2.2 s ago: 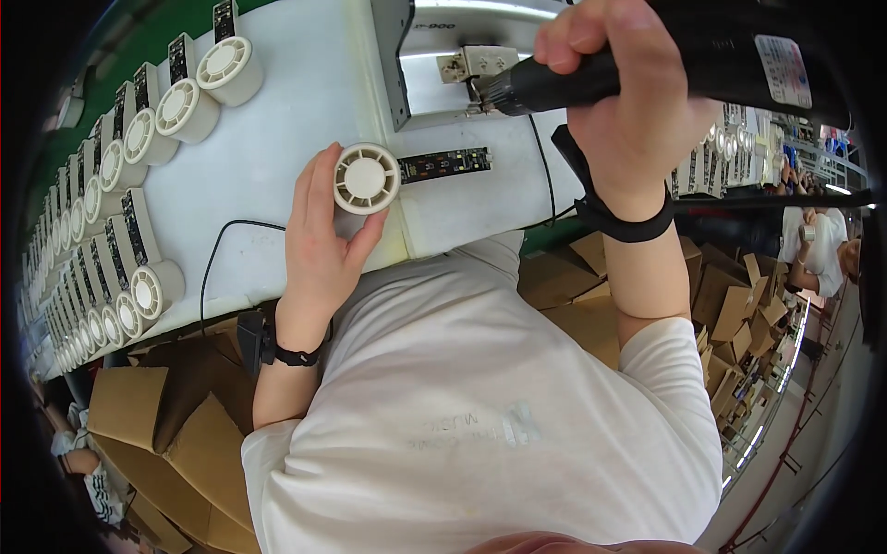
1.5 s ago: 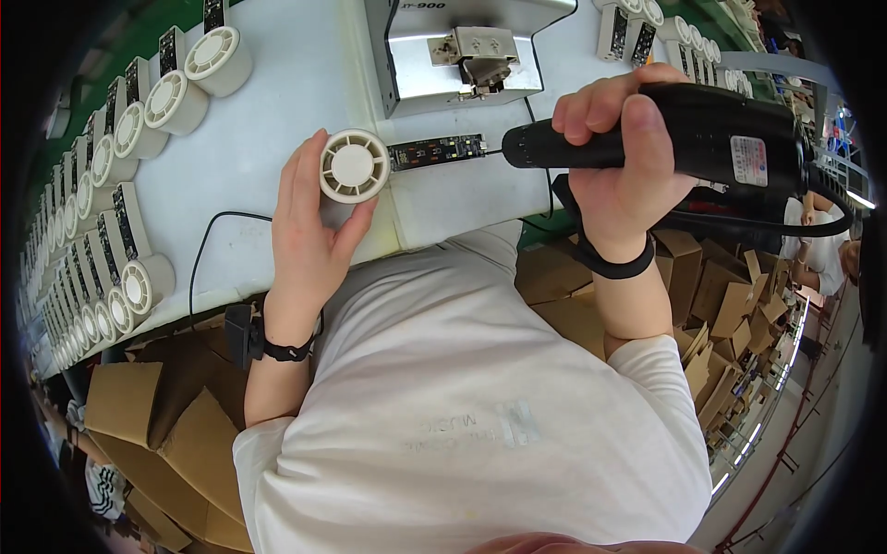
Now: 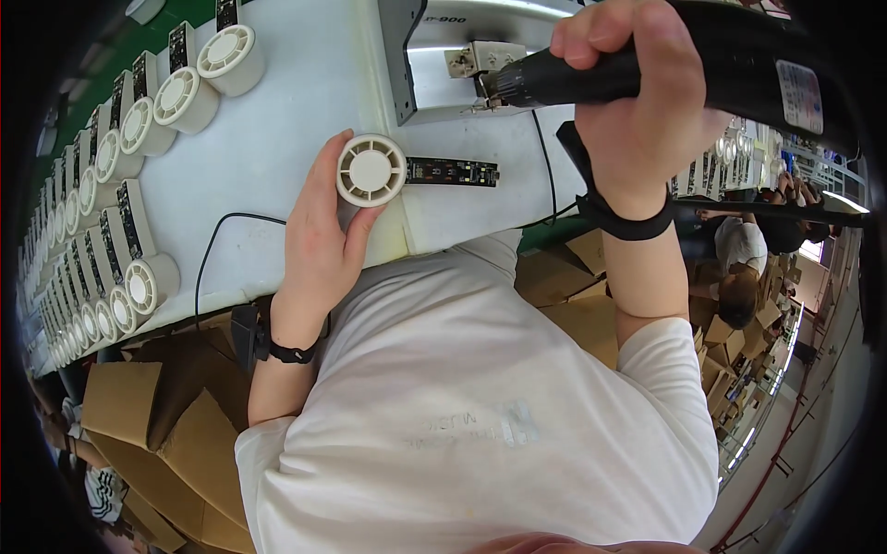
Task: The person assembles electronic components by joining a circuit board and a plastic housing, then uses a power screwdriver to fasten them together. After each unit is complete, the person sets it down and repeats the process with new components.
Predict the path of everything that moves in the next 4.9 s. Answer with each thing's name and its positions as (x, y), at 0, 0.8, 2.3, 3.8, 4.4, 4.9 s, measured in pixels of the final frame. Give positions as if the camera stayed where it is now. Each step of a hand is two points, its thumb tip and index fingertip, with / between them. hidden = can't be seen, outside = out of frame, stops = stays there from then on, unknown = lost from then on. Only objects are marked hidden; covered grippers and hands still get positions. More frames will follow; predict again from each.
black electric screwdriver: (686, 69) (630, 80) (690, 69) (597, 173) (683, 194) (619, 147)
white fan housing with circuit board: (387, 170) (384, 166) (388, 166) (384, 165) (386, 243) (191, 266)
left hand: (376, 198)/(343, 135) (373, 198)/(343, 132) (380, 199)/(344, 136) (383, 194)/(347, 131) (378, 274)/(366, 214) (231, 261)/(178, 263)
right hand: (672, 11)/outside (451, 68)/(503, 15) outside (454, 170)/(484, 102) (742, 191)/(716, 133) (651, 127)/(638, 121)

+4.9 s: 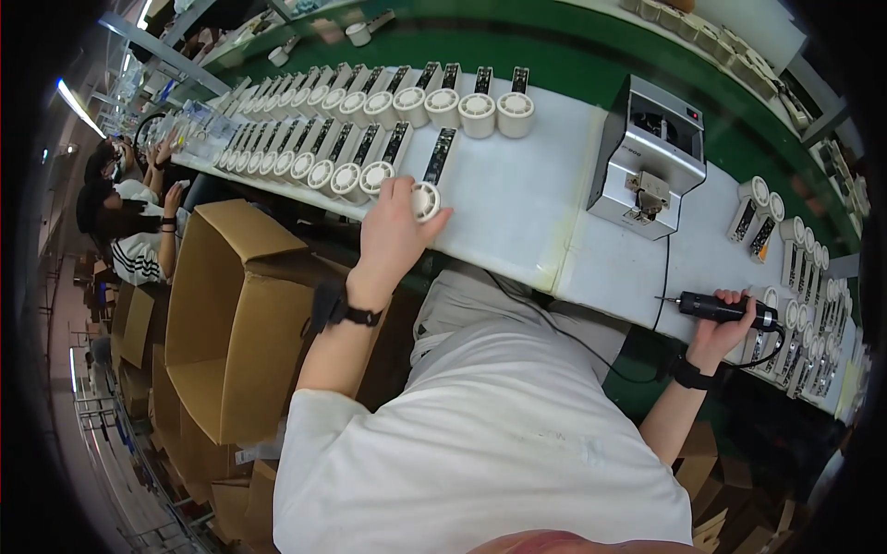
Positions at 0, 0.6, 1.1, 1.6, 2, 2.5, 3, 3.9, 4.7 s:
black electric screwdriver: (723, 310) (717, 315) (709, 316) (724, 305) (712, 295) (711, 337) (736, 429) (728, 190) (736, 194)
white fan housing with circuit board: hidden (767, 309) (767, 309) (767, 309) (767, 309) (767, 309) (687, 309) (568, 247) (568, 247)
left hand: (447, 216)/(415, 189) (463, 207)/(427, 136) (383, 60)/(175, 1) unknown
right hand: (752, 297)/(744, 292) (744, 302)/(735, 296) (741, 300)/(728, 303) (746, 288)/(736, 294) (737, 280)/(730, 279) (726, 326)/(722, 318) (747, 418)/(757, 396) (694, 167)/(708, 154) (702, 166)/(721, 152)

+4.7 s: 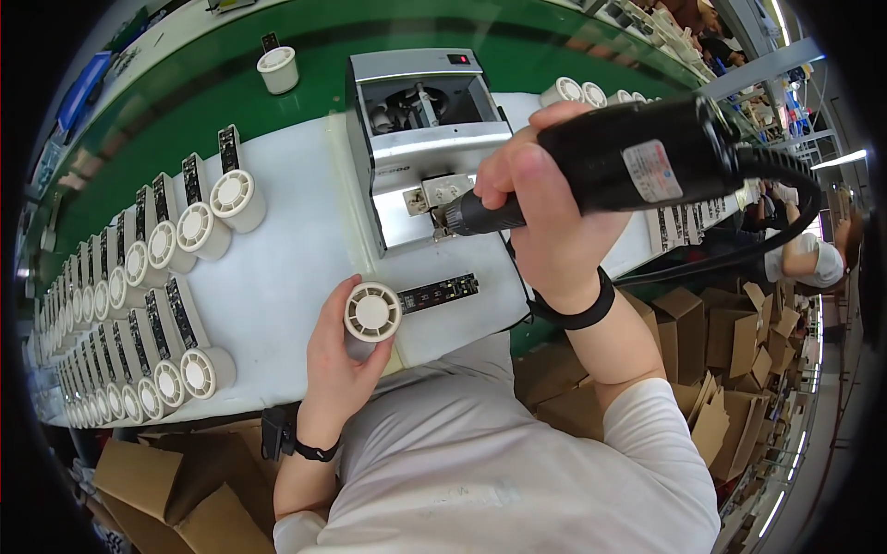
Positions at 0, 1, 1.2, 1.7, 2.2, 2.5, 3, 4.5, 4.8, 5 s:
black electric screwdriver: (589, 169) (657, 309) (670, 344) (659, 381) (638, 342) (609, 242) (596, 230) (556, 142) (608, 230) (609, 261)
left hand: (384, 334)/(352, 278) (444, 332)/(446, 295) (469, 323)/(471, 300) (470, 349)/(472, 344) (448, 354)/(443, 328) (387, 332)/(339, 278) (389, 334)/(353, 278) stops
right hand: (517, 152)/(536, 108) (650, 299)/(647, 230) (666, 343)/(664, 264) (634, 395)/(639, 315) (594, 336)/(609, 274) (569, 224)/(582, 187) (553, 214)/(565, 179) (457, 147)/(474, 122) (530, 213)/(545, 175) (558, 248)/(571, 206)

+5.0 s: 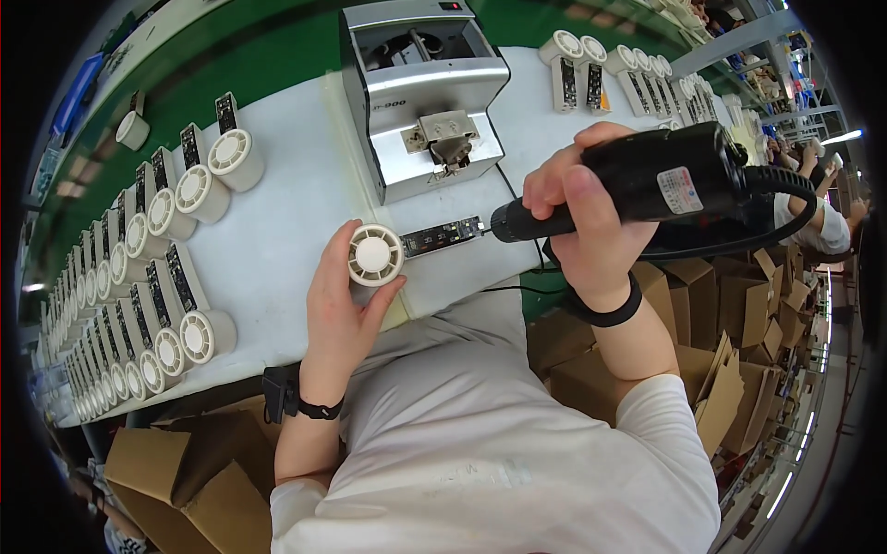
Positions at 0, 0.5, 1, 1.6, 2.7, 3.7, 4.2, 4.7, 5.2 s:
black electric screwdriver: (621, 183) (619, 180) (620, 187) (613, 210) (566, 75) (531, 132) (516, 139) (602, 71) (557, 66)
right hand: (566, 170)/(577, 129) (578, 164)/(585, 129) (581, 172)/(584, 135) (558, 198)/(575, 166) (478, 70)/(487, 44) (420, 156)/(432, 110) (395, 180)/(407, 137) (538, 37)/(553, 11) (483, 52)/(498, 31)

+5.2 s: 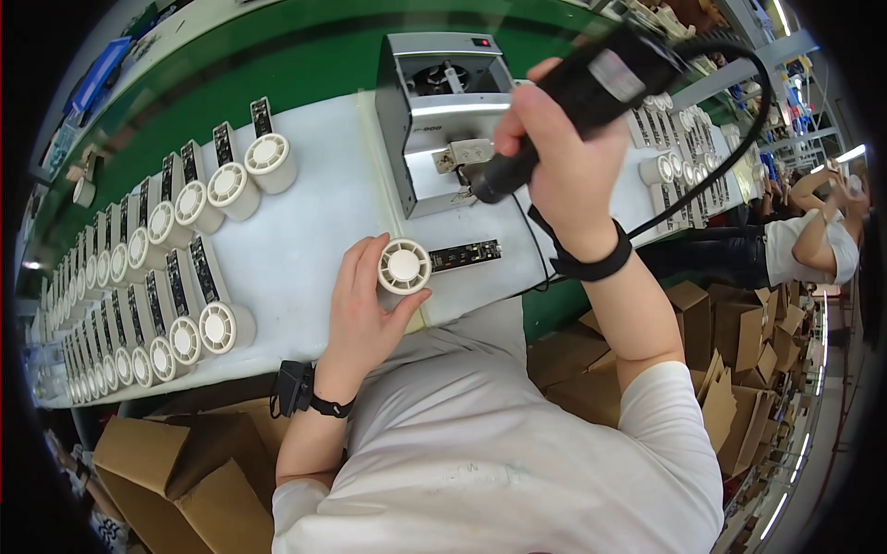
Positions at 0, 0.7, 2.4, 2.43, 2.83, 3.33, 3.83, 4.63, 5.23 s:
black electric screwdriver: (575, 108) (562, 206) (595, 226) (595, 227) (597, 231) (594, 225) (592, 224) (597, 126) (601, 166)
white fan housing with circuit board: (416, 265) (414, 263) (303, 116) (304, 119) (314, 138) stops
white fan housing with circuit board: (572, 87) (572, 87) (572, 87) (572, 87) (572, 87) (559, 90) (595, 130) (389, 268) (386, 269)
left hand: (421, 291)/(386, 237) (423, 291)/(388, 232) (328, 128)/(286, 106) (325, 133)/(284, 111) (323, 112)/(302, 68) (553, 85)/(574, 69) (564, 144)/(579, 92) (401, 287)/(352, 245) unknown
right hand: (517, 93)/(529, 74) (484, 212)/(500, 161) (620, 203)/(609, 200) (619, 204)/(607, 201) (612, 210)/(599, 206) (607, 204)/(595, 200) (610, 201)/(597, 197) (534, 107)/(551, 86) (559, 148)/(562, 124)

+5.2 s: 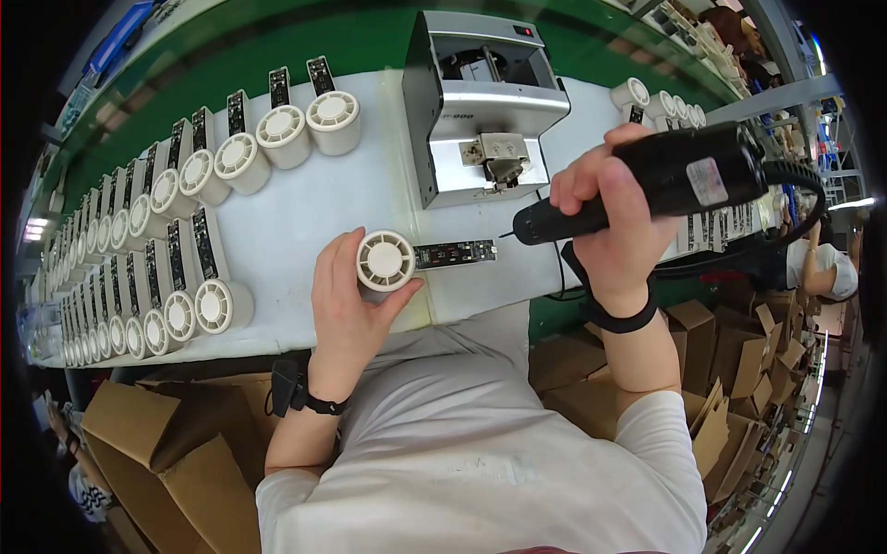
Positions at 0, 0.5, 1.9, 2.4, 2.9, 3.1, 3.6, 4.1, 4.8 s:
black electric screwdriver: (640, 183) (622, 188) (624, 116) (634, 251) (623, 268) (620, 277) (667, 188) (624, 126) (568, 188)
right hand: (599, 157)/(603, 130) (579, 171)/(587, 141) (579, 97)/(585, 71) (612, 242)/(615, 187) (580, 255)/(595, 215) (576, 266)/(593, 230) (628, 147)/(638, 127) (579, 98)/(585, 85) (477, 182)/(492, 134)

